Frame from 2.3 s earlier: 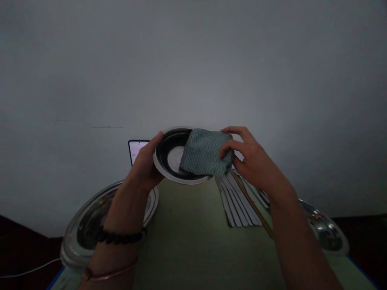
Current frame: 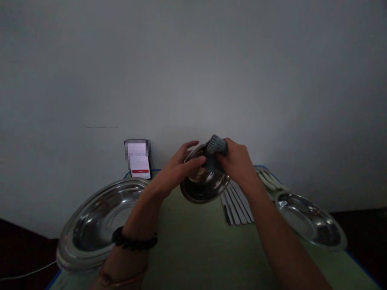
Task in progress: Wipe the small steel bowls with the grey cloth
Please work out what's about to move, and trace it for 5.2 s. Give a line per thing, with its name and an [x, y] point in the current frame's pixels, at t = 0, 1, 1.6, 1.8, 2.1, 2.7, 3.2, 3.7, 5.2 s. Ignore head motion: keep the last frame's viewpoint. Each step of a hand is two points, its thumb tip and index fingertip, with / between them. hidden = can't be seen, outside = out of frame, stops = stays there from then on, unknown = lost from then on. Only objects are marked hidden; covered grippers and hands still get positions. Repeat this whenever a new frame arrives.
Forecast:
small steel bowl: [204, 174] [203, 144] [202, 145] [198, 141] [195, 177] [193, 165] [193, 160] [199, 139] [199, 153]
grey cloth: [215, 151] [220, 149] [220, 153] [215, 154] [214, 168] [206, 150] [210, 158] [214, 156] [220, 144]
right hand: [215, 151]/[216, 148] [219, 141]/[219, 141] [219, 141]/[218, 143] [213, 143]/[212, 143] [209, 163]/[211, 154] [208, 145]/[212, 145] [205, 160]/[211, 156] [209, 151]/[213, 160] [226, 138]/[230, 138]

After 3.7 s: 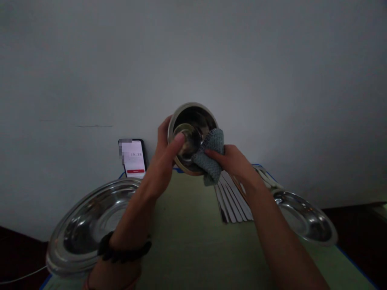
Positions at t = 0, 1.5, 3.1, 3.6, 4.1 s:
small steel bowl: [193, 139] [193, 153] [182, 141] [184, 148] [186, 155]
grey cloth: [209, 155] [213, 144] [186, 154] [182, 156] [196, 153]
left hand: [184, 133]/[175, 116] [179, 138]/[184, 134] [162, 130]/[171, 127] unknown
right hand: [204, 151]/[208, 159] [221, 138]/[225, 137] [181, 167]/[177, 171] [180, 165]/[167, 160] [197, 169]/[197, 171]

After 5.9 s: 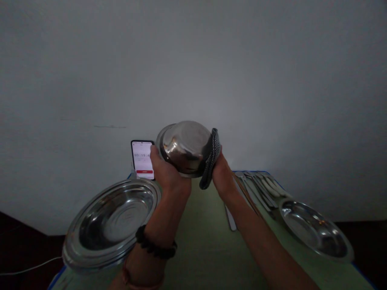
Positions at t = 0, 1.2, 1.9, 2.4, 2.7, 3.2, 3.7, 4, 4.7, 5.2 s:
small steel bowl: [186, 148] hidden [211, 156] [258, 174] [270, 193] [294, 210] [304, 223] [309, 230] hidden hidden
grey cloth: [210, 158] [218, 153] [204, 191] [204, 191] [204, 191] [204, 191] [204, 191] [204, 191] [198, 194] [193, 194]
small steel bowl: [316, 229] [316, 229] [316, 229] [316, 229] [316, 229] [368, 215] [330, 230] [317, 227] [322, 234] [322, 234]
steel bowl: [112, 218] [112, 218] [112, 218] [112, 218] [112, 218] [112, 218] [112, 218] [112, 218] [118, 214] [123, 213]
right hand: [218, 146]/[207, 139] [223, 142]/[212, 142] [235, 149]/[214, 160] [276, 178]/[271, 174] [315, 203]/[321, 199] [358, 207]/[358, 217] [321, 206]/[323, 212] [317, 211]/[318, 214] [197, 215]/[193, 196] [200, 195]/[194, 197]

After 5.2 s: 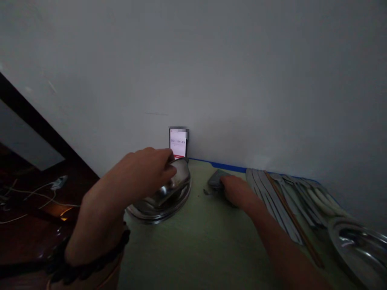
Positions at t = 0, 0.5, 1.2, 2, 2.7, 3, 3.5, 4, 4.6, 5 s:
grey cloth: [220, 184] [251, 179] [249, 188] [252, 173] [259, 166] [267, 153] [260, 159] [253, 161] [257, 163] [260, 159]
steel bowl: [161, 185] [204, 165] [195, 159] [220, 167] [242, 173] [239, 155] [239, 179] [237, 195] [242, 173] [248, 172]
left hand: [172, 168]/[171, 169] [187, 141]/[192, 147] [175, 137]/[182, 143] unknown
right hand: [228, 187]/[222, 188] [262, 162]/[257, 162] [269, 175]/[263, 170] [259, 171]/[257, 169] [259, 152]/[259, 151] [292, 129]/[279, 136] [281, 137]/[278, 136] [247, 160]/[253, 146] [256, 148]/[277, 128] [261, 143]/[271, 143]

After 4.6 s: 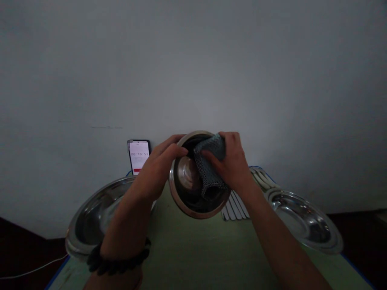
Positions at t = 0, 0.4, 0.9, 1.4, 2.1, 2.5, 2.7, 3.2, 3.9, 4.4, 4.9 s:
grey cloth: [210, 164] [213, 160] [211, 162] [204, 159] [212, 159] [204, 156] [215, 147] [220, 146] [224, 138] [210, 148] [213, 145]
steel bowl: [200, 175] [204, 173] [191, 150] [196, 177] [197, 173] [198, 182] [195, 160] [199, 156] [199, 150] [188, 136] [196, 172]
left hand: [183, 149]/[193, 141] [197, 154]/[204, 141] [180, 146]/[179, 135] [192, 159]/[194, 169] [196, 168]/[194, 164] [187, 174]/[191, 175] [184, 161]/[192, 162] [191, 153]/[190, 136] [182, 137]/[185, 131] [171, 141]/[172, 128] [194, 150]/[202, 140]
right hand: [203, 152]/[215, 135] [207, 148]/[215, 146] [207, 155]/[205, 149] [202, 154]/[207, 141] [214, 158]/[213, 156] [203, 156]/[207, 154] [212, 145]/[214, 151] [218, 147]/[216, 143] [221, 138]/[217, 140] [205, 148]/[206, 140] [209, 148]/[214, 149]

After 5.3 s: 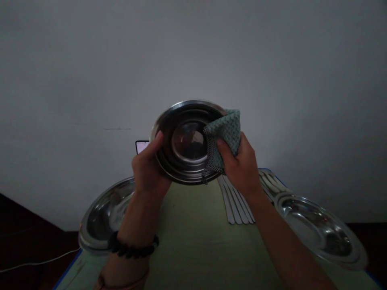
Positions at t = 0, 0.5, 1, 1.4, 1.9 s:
grey cloth: [222, 142] [206, 158] [216, 155] [213, 151] [214, 152]
steel bowl: [190, 143] [197, 187] [187, 145] [192, 170] [186, 139]
left hand: [164, 131]/[174, 126] [197, 164]/[205, 158] [168, 130]/[173, 128] [187, 152]/[189, 148] [170, 132]/[180, 131]
right hand: [221, 141]/[222, 139] [204, 162]/[208, 162] [218, 143]/[210, 151] [212, 152]/[212, 154] [215, 145]/[216, 161]

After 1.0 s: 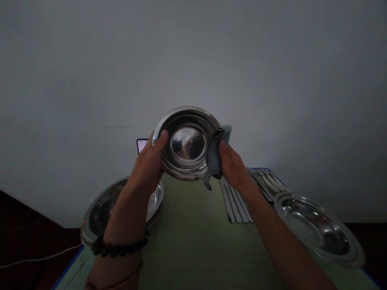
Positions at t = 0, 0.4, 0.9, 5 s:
grey cloth: [216, 154] [213, 150] [215, 151] [195, 179]
steel bowl: [187, 143] [193, 168] [186, 138] [202, 155]
left hand: [169, 129]/[174, 127] [188, 151]/[190, 147] [171, 131]/[181, 130] [175, 134]/[196, 132]
right hand: [219, 142]/[211, 150] [212, 151]/[213, 153] [216, 144]/[216, 160] [200, 165]/[182, 146]

